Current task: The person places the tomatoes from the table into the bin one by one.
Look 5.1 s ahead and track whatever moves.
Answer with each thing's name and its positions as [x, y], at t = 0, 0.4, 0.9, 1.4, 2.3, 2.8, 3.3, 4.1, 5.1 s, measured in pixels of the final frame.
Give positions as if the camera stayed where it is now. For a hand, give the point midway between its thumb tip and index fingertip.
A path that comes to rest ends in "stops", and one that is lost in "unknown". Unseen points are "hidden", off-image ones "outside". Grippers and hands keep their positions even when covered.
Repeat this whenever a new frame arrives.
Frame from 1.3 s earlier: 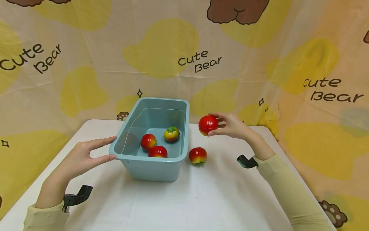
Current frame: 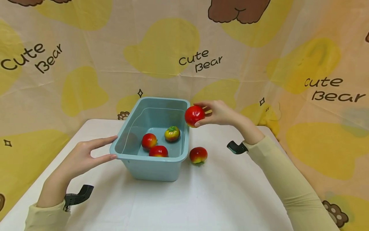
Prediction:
red tomato: [194, 116] [188, 115] [179, 115] [171, 114] [173, 139] stops
right hand: [192, 115] [185, 114] [177, 114] [169, 112] [175, 112] [188, 117] [197, 123] [202, 135] [201, 149]

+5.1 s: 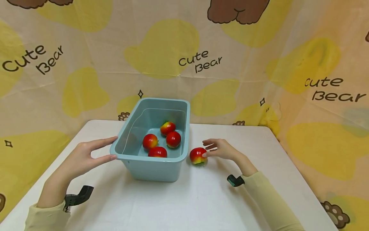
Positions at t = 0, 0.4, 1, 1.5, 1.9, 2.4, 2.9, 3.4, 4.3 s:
red tomato: [198, 156] [198, 156] [198, 156] [198, 155] [200, 153] [202, 148] [204, 143] [205, 137] [205, 125]
right hand: [201, 149] [198, 153] [196, 154] [197, 153] [198, 151] [201, 147] [202, 142] [203, 136] [204, 124]

